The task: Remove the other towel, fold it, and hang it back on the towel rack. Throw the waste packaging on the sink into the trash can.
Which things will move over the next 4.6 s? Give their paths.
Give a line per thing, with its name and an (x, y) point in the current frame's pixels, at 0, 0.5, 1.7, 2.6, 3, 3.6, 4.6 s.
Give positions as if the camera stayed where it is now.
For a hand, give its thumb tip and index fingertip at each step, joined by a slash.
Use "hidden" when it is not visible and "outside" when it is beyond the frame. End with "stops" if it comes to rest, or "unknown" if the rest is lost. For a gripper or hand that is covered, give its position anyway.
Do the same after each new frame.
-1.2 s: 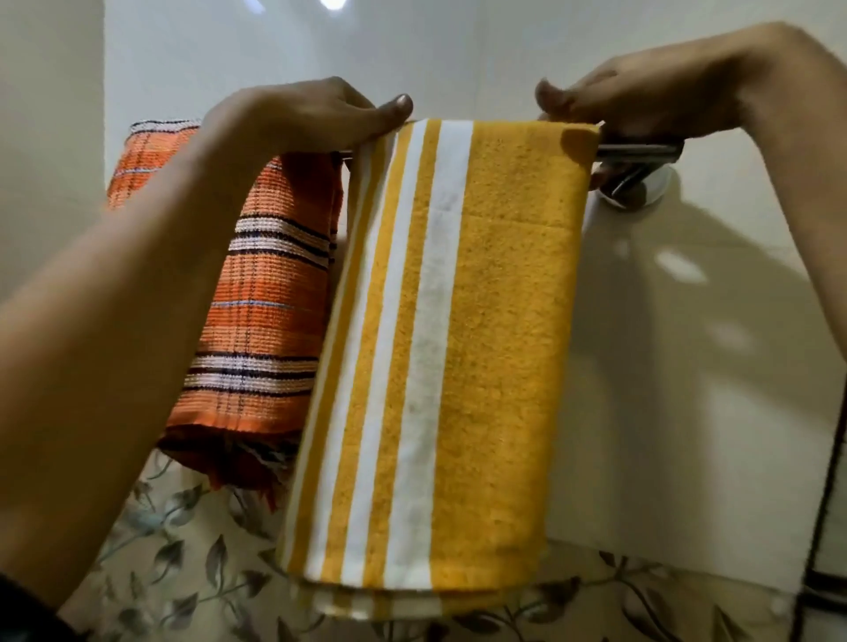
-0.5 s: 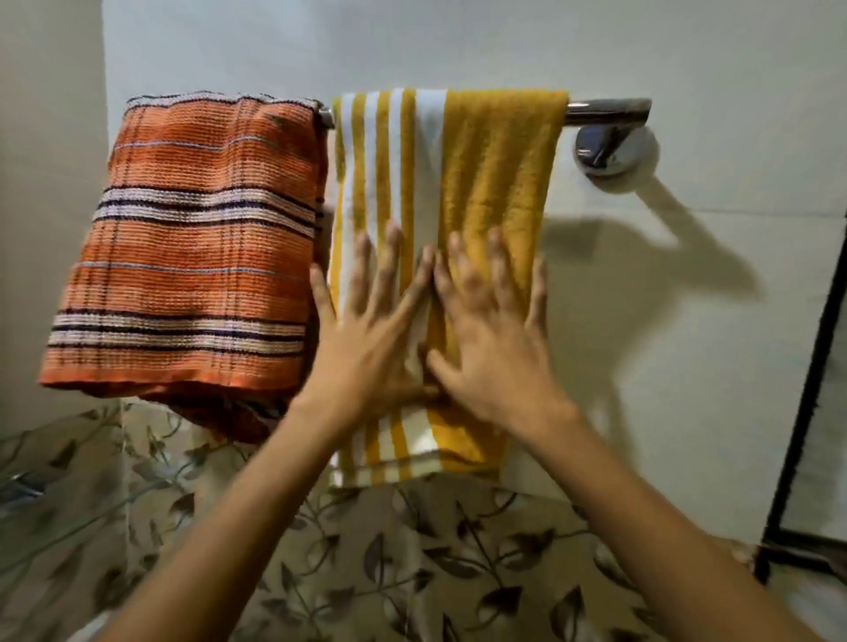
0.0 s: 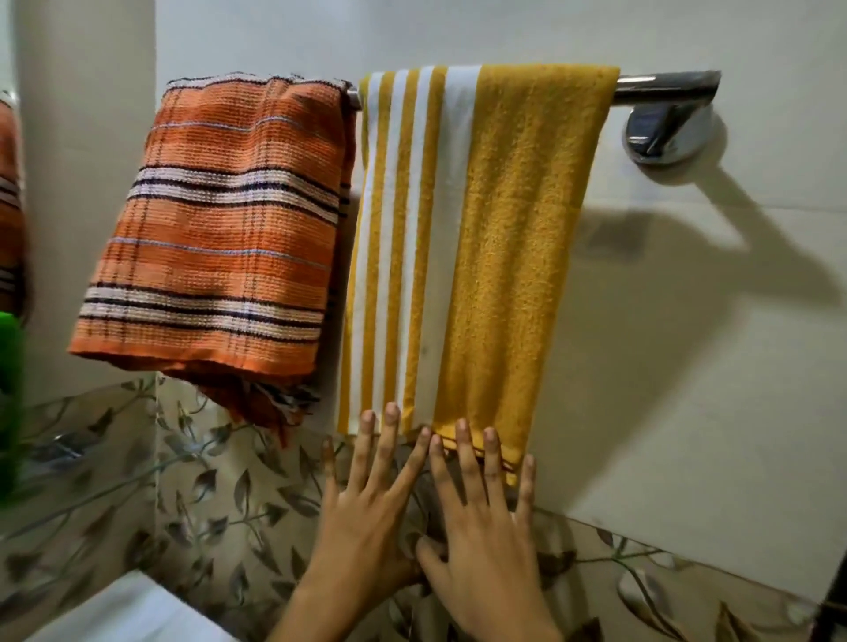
left hand: (441, 563)/(417, 436) (313, 626)/(301, 471) outside unknown
right hand: (405, 558)/(438, 436) (267, 601)/(341, 462) outside outside outside unknown

